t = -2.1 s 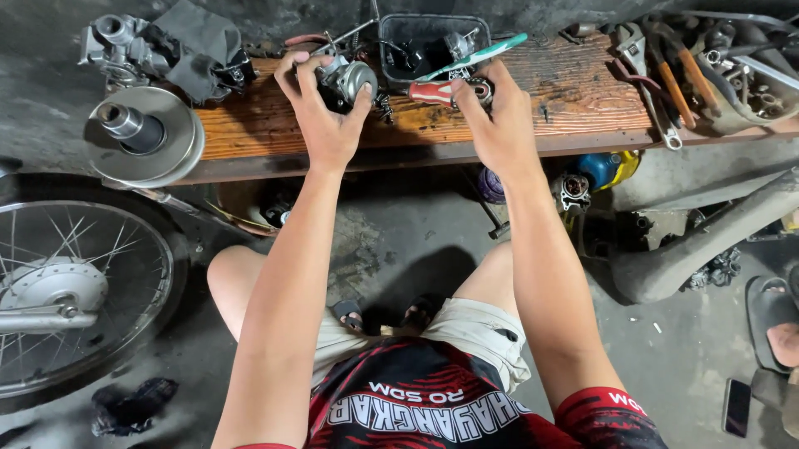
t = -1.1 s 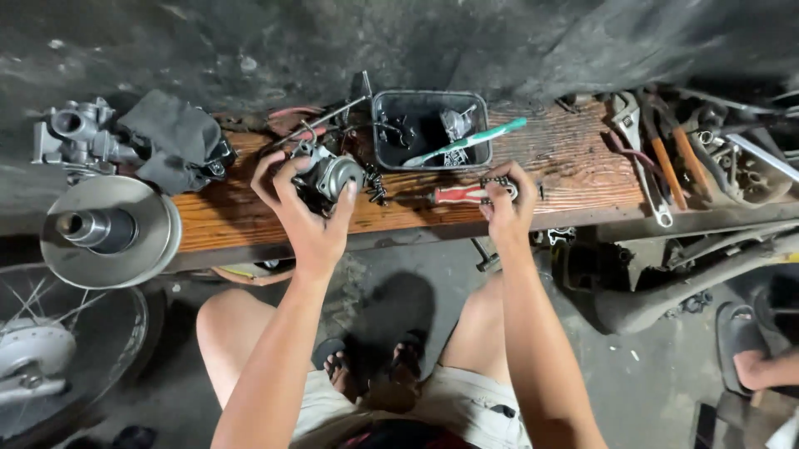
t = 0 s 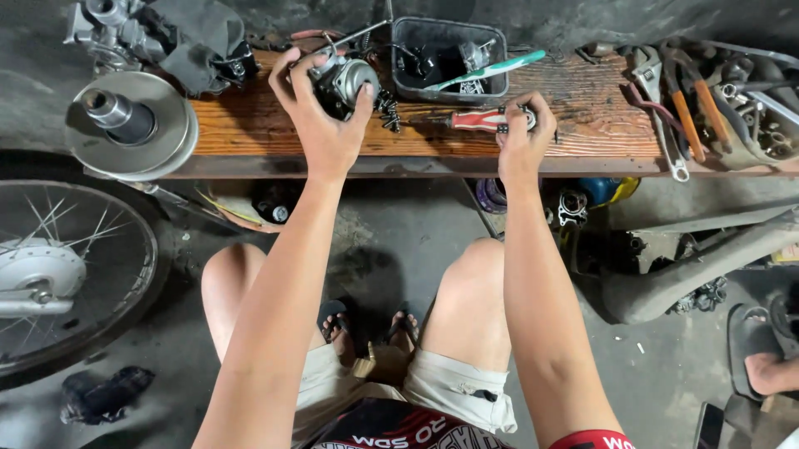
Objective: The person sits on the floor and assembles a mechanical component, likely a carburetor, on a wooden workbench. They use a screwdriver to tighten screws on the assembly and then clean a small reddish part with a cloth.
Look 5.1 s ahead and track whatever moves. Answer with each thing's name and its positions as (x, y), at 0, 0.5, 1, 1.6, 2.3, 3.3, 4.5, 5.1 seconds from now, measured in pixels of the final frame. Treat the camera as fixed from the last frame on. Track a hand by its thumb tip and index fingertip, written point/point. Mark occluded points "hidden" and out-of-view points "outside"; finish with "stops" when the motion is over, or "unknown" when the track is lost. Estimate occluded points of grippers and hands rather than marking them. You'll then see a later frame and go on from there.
silver metal carburetor: (346, 82) (347, 82) (336, 79) (336, 78) (336, 87) (328, 91) stops
left hand: (368, 85)/(329, 63) (361, 86)/(323, 67) (355, 81)/(312, 66) (355, 79)/(311, 63) (354, 88)/(297, 59) (413, 125)/(387, 93) (413, 126)/(391, 94) (411, 123)/(397, 100)
right hand: (513, 113)/(514, 123) (512, 110)/(509, 118) (504, 109)/(497, 119) (512, 112)/(504, 118) (508, 103)/(501, 107) stops

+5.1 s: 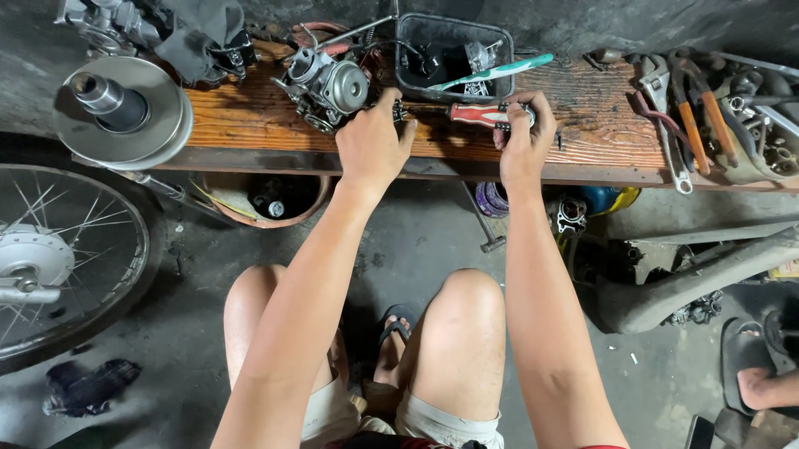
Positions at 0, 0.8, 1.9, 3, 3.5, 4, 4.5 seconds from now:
screwdriver with American flag handle: (476, 114) (475, 112) (477, 112) (487, 119) (490, 117) stops
left hand: (412, 123)/(399, 100) (413, 118)/(403, 102) (405, 110)/(406, 103) (410, 120)/(413, 109) (420, 125)/(412, 101) (381, 114)/(334, 82) (363, 110)/(310, 67)
right hand: (515, 104)/(503, 106) (515, 107)/(509, 114) (516, 107)/(514, 115) (528, 110)/(521, 117) (532, 108)/(518, 108) (535, 108)/(523, 111) (532, 113)/(522, 117)

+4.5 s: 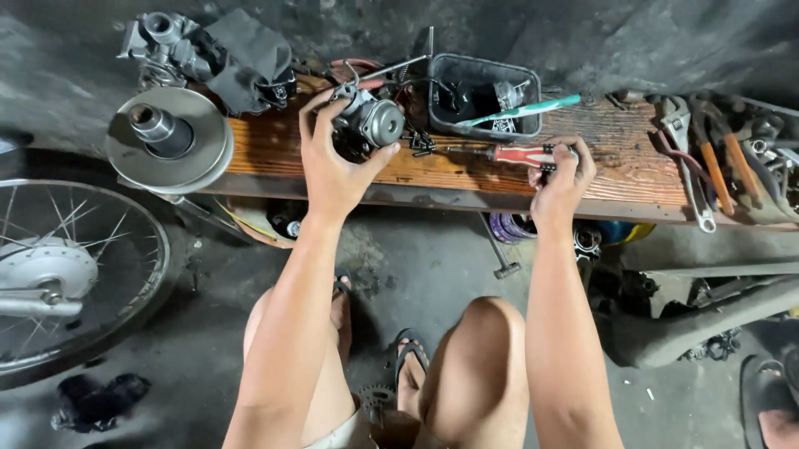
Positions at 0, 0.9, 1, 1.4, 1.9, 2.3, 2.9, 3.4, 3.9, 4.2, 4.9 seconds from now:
silver metal carburetor: (366, 121) (389, 125) (385, 118) (379, 122) (384, 123) (383, 126) (382, 122) (392, 128) stops
screwdriver with American flag handle: (519, 156) (528, 154) (528, 152) (508, 154) (503, 153) (491, 153) (482, 149) (493, 153) (499, 153) (498, 158) (502, 147)
left hand: (396, 145)/(349, 103) (421, 149)/(371, 99) (416, 143)/(366, 100) (417, 136)/(364, 108) (420, 141)/(404, 108) (407, 150)/(401, 112) (404, 143)/(401, 114) (418, 147)/(417, 119) (423, 147)/(423, 119) stops
right hand: (557, 150)/(548, 154) (570, 146)/(552, 145) (571, 146)/(551, 145) (552, 153)/(535, 147) (548, 153)/(532, 149) (533, 150)/(518, 148) (524, 145)/(512, 146) (539, 152)/(535, 147) (549, 159)/(544, 126) (568, 157)/(551, 126) (565, 159)/(573, 120)

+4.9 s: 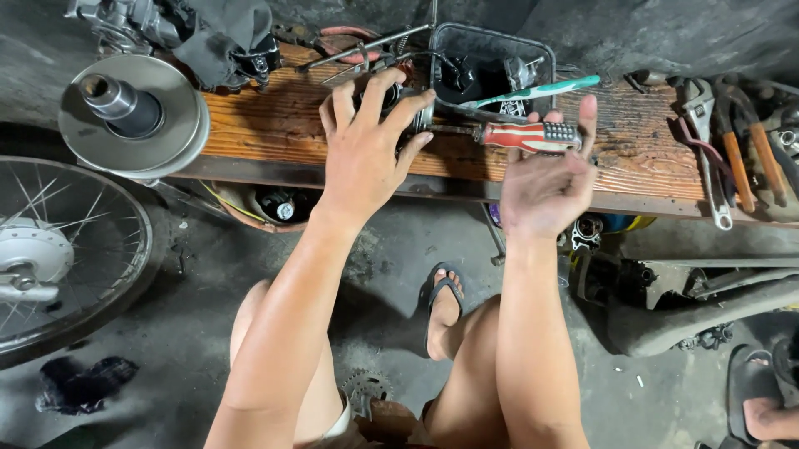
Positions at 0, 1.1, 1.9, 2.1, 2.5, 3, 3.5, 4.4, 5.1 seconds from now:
right hand: (583, 151)/(594, 106) (566, 163)/(559, 148) (573, 143)/(554, 150) (561, 155)/(565, 108) (567, 137)/(557, 148) (564, 148)/(558, 121) (556, 152)/(562, 118) (561, 153)/(561, 146) (559, 147)/(553, 153)

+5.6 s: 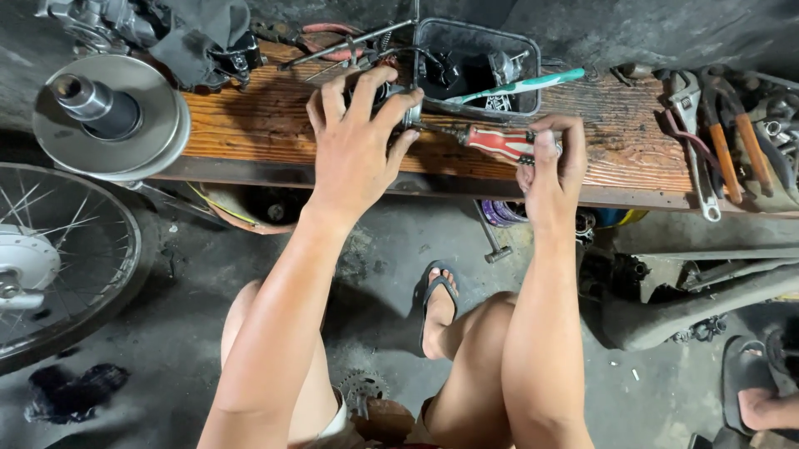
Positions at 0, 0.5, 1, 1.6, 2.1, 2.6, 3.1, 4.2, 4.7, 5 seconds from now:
silver metal carburetor: (385, 102) (385, 104) (386, 105) (385, 105) (383, 103) (384, 102) (383, 101) (363, 105) (354, 94) (357, 100)
left hand: (413, 130)/(414, 100) (413, 130)/(413, 100) (413, 132)/(414, 101) (413, 132)/(413, 101) (413, 129)/(413, 99) (414, 128)/(414, 99) (413, 129)/(411, 99) (381, 135)/(371, 83) (381, 124)/(355, 69) (383, 140)/(355, 76)
right hand: (543, 137)/(534, 134) (536, 144)/(533, 129) (531, 140)/(528, 152) (531, 133)/(531, 148) (528, 134)/(528, 140) (529, 131)/(529, 145) (530, 125)/(529, 136) (523, 145)/(535, 130) (516, 152)/(525, 126) (536, 148)/(549, 117)

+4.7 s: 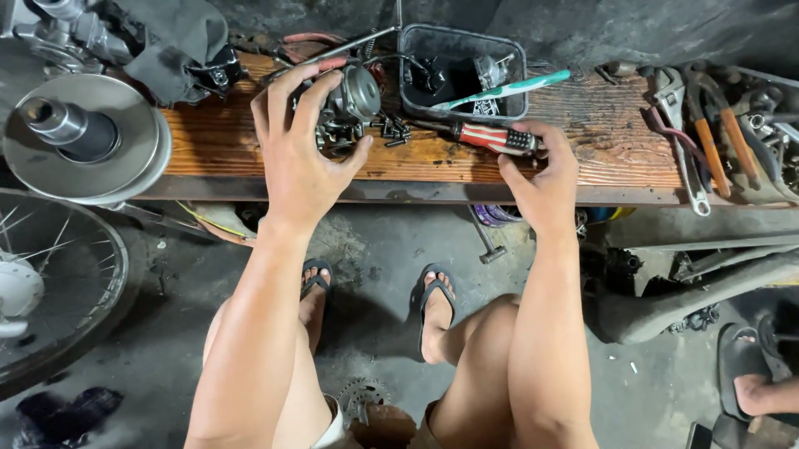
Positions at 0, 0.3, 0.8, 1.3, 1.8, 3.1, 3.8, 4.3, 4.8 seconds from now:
silver metal carburetor: (340, 105) (343, 111) (340, 110) (300, 102) stops
small reddish carburetor float: hidden hidden (371, 72) (371, 72) (371, 72) (371, 72) (380, 76) (397, 102) (406, 116)
left hand: (368, 133)/(339, 80) (371, 149)/(339, 86) (351, 158)/(312, 94) (396, 163)/(379, 136) (382, 123)/(331, 70) (437, 118)/(382, 73) (431, 128)/(382, 86) (419, 146)/(389, 102) (398, 150)/(395, 115)
right hand: (506, 155)/(514, 129) (527, 151)/(538, 119) (536, 130)/(558, 98) (557, 73)/(541, 86) (543, 86)/(533, 103) (574, 122)/(587, 105) (557, 117)/(564, 100) (454, 131)/(454, 110) (417, 138)/(431, 110)

